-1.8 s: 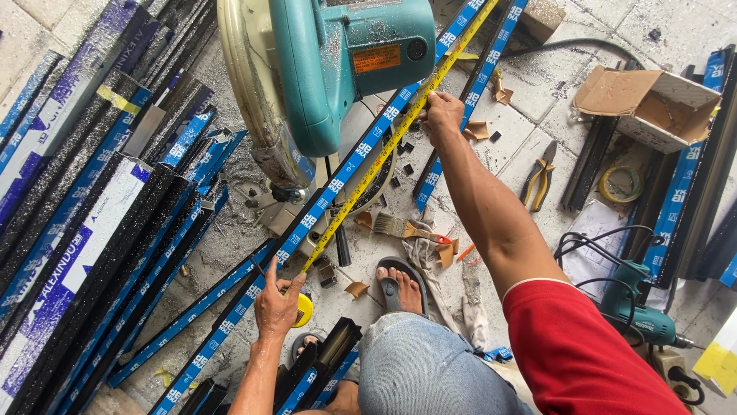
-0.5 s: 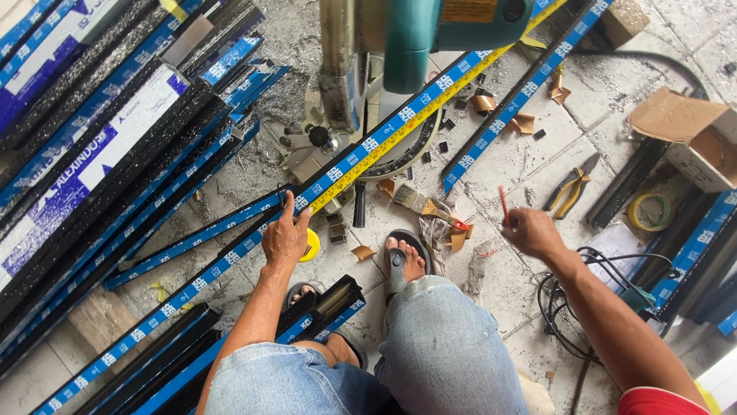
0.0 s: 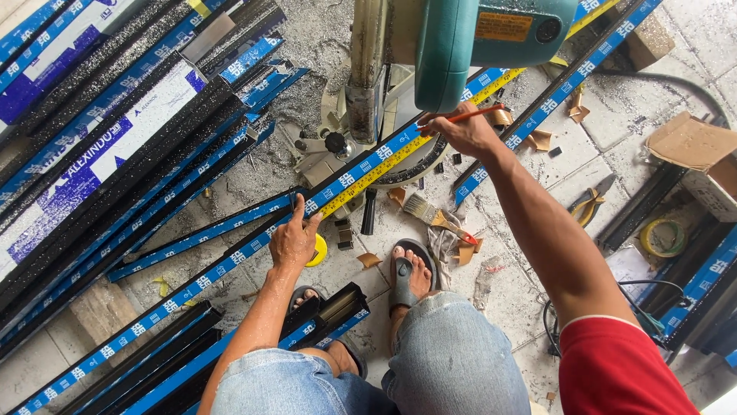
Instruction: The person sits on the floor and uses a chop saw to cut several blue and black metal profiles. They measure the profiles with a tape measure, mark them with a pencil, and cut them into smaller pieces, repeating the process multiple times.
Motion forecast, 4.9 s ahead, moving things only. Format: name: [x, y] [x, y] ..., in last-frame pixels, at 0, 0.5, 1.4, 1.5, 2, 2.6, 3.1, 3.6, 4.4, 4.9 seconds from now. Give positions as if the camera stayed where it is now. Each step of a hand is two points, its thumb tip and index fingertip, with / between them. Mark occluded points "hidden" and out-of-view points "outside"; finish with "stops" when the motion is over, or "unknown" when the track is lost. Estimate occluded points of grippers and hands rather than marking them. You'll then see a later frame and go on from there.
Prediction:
yellow tape measure: [316, 250] [315, 249] [313, 248] [314, 247] [314, 247] [313, 248] [315, 250] [314, 253] [368, 274] [448, 260]
orange pencil: [463, 115] [467, 86] [462, 90] [461, 91] [459, 93] [461, 94] [463, 96] [466, 111] [421, 254] [498, 263]
long blue and black metal profile: [302, 211] [302, 209] [299, 209] [300, 208] [300, 207] [298, 208] [301, 208] [299, 210] [278, 231] [280, 228]
left hand: [317, 215]/[299, 198] [316, 214]/[299, 198] [314, 213]/[296, 197] [314, 213]/[296, 197] [314, 213]/[296, 197] [314, 213]/[296, 196] [313, 213]/[296, 196] [315, 216]/[298, 197] [391, 229]/[385, 221] [333, 207]/[317, 189]
right hand: [429, 129]/[416, 124] [417, 124]/[414, 120] [408, 131]/[409, 123] [407, 130]/[408, 122] [411, 131]/[411, 123] [410, 132]/[410, 124] [409, 131]/[408, 124] [416, 125]/[415, 121] [380, 251]/[385, 227] [467, 243]/[475, 228]

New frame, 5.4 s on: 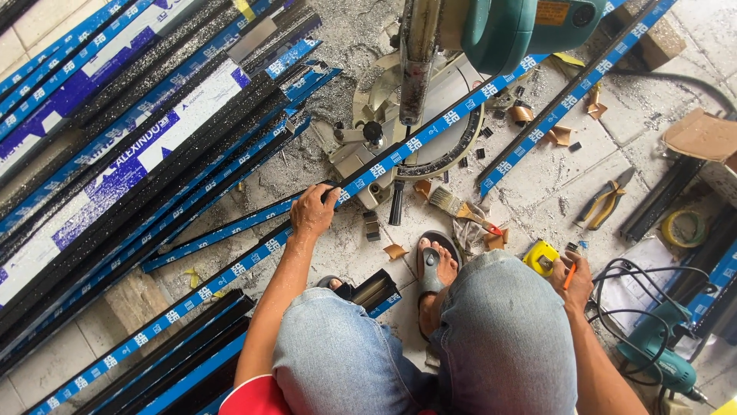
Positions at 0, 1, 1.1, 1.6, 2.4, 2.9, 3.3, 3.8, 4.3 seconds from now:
orange pencil: [570, 276] hidden hidden hidden [542, 263] stops
long blue and black metal profile: [313, 211] [311, 212] [305, 215] [293, 206] [287, 205] [290, 200] [295, 194] stops
teal chop saw: [478, 46] [478, 46] [478, 46] [478, 46] [455, 43] [446, 83] [449, 79] stops
left hand: [339, 189]/[332, 192] [359, 191]/[341, 177] [354, 189]/[337, 176] [343, 180]/[318, 158] [348, 169]/[324, 155] [352, 163]/[322, 151] [356, 161]/[327, 151] stops
right hand: [556, 260]/[568, 252] [555, 278]/[576, 262] [555, 278]/[578, 261] [564, 250]/[596, 223] [480, 8]/outside [424, 170]/[478, 123] stops

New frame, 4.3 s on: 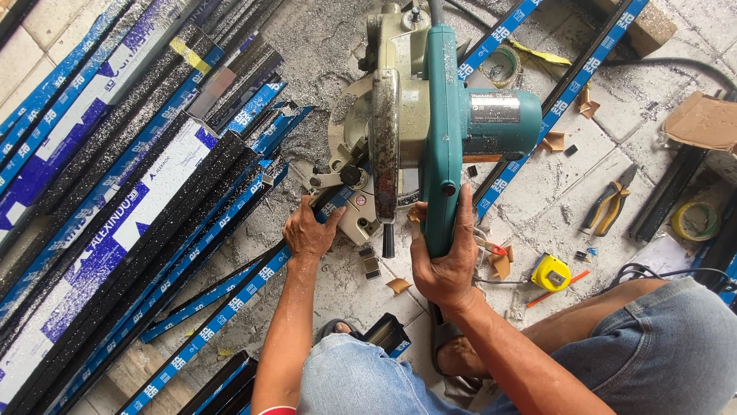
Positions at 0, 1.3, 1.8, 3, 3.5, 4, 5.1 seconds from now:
long blue and black metal profile: [283, 256] [282, 262] [280, 261] [277, 263] [277, 265] stops
teal chop saw: [431, 121] [438, 99] [440, 88] [440, 88] [440, 88] [420, 100] [420, 144]
right hand: [420, 234]/[468, 186] [440, 167]/[480, 78] [338, 216]/[297, 199] [342, 190]/[357, 177] [333, 209]/[337, 181] [431, 69]/[437, 77] [411, 236]/[431, 190]

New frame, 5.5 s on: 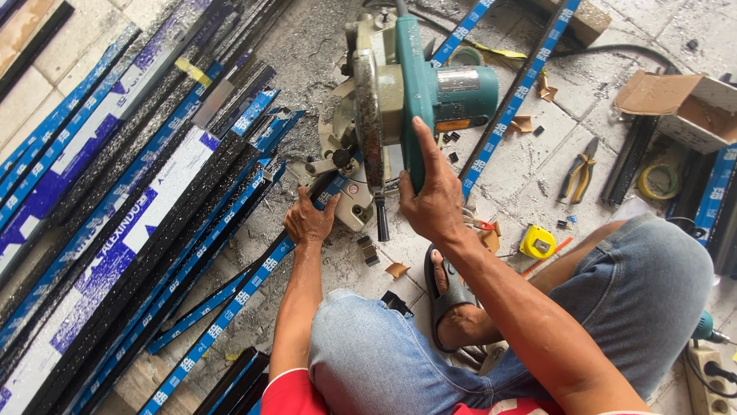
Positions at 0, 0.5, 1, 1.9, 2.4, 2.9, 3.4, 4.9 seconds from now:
long blue and black metal profile: [283, 248] [284, 246] [283, 247] [286, 245] [283, 249] [262, 271] [256, 275] [264, 271]
short blue and black metal profile: [522, 90] [522, 90] [522, 90] [522, 90] [522, 90] [522, 90] [522, 90] [564, 71]
short blue and black metal profile: hidden hidden hidden hidden hidden [464, 25] [464, 25] [537, 68]
teal chop saw: [408, 99] [407, 98] [406, 100] [403, 107] [402, 112] [401, 106] [405, 49] [409, 44]
left hand: [337, 196]/[306, 194] [338, 196]/[307, 195] [339, 197]/[306, 195] [338, 195]/[307, 195] [339, 197]/[305, 194] [336, 194]/[304, 191] [335, 196]/[299, 185] [308, 235]/[287, 216]
right hand: [405, 173]/[419, 116] [406, 175]/[418, 120] [406, 179]/[418, 129] [405, 190]/[413, 155] [405, 193]/[414, 161] [402, 187]/[411, 154] [385, 64]/outside [498, 166]/[521, 149]

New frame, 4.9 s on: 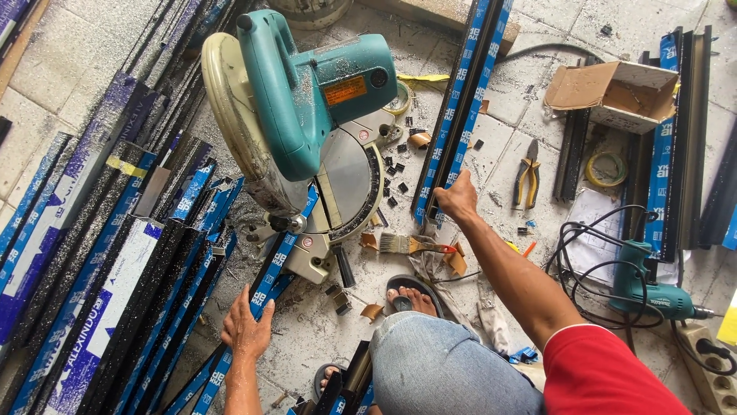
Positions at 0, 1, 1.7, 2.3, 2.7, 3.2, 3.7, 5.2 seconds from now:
long blue and black metal profile: [230, 352] [228, 359] outside outside outside [203, 414] outside [212, 381]
short blue and black metal profile: [474, 98] [514, 123] [471, 156] stops
short blue and black metal profile: [454, 96] [502, 120] [463, 147] stops
left hand: [270, 303]/[248, 286] [275, 304]/[247, 286] [260, 295]/[251, 287] [257, 297]/[252, 290] [272, 303]/[264, 296] [283, 311]/[261, 304] [264, 314]/[263, 318] [290, 261]/[266, 253]
right hand: [443, 194]/[462, 171] [464, 181]/[483, 176] [306, 257]/[298, 226] [285, 228]/[284, 233] [277, 244]/[274, 252] [291, 291]/[270, 277] [279, 298]/[273, 279] [367, 251]/[360, 244]

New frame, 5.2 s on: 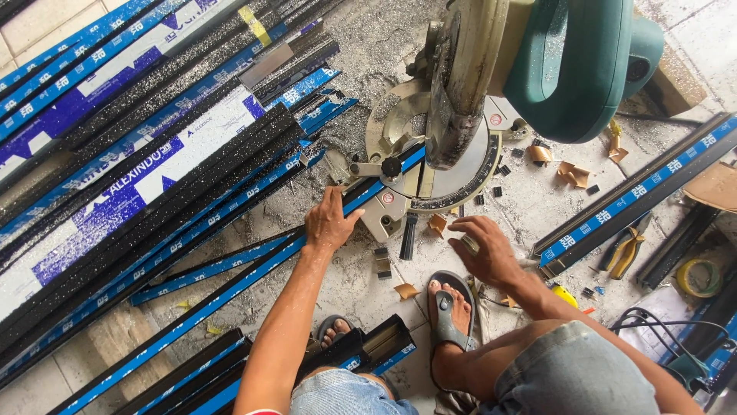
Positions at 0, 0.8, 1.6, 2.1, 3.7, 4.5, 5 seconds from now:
long blue and black metal profile: [242, 285] [243, 274] [250, 273] [249, 279] [259, 277] [253, 282] [257, 276]
teal chop saw: [530, 75] [530, 75] [530, 75] [530, 75] [502, 85] [486, 127] [482, 132]
right hand: [450, 242]/[447, 232] [387, 224]/[389, 161] [389, 197]/[375, 158] [400, 189]/[388, 163] [545, 35]/outside [475, 230]/[535, 161] [466, 233]/[517, 184]

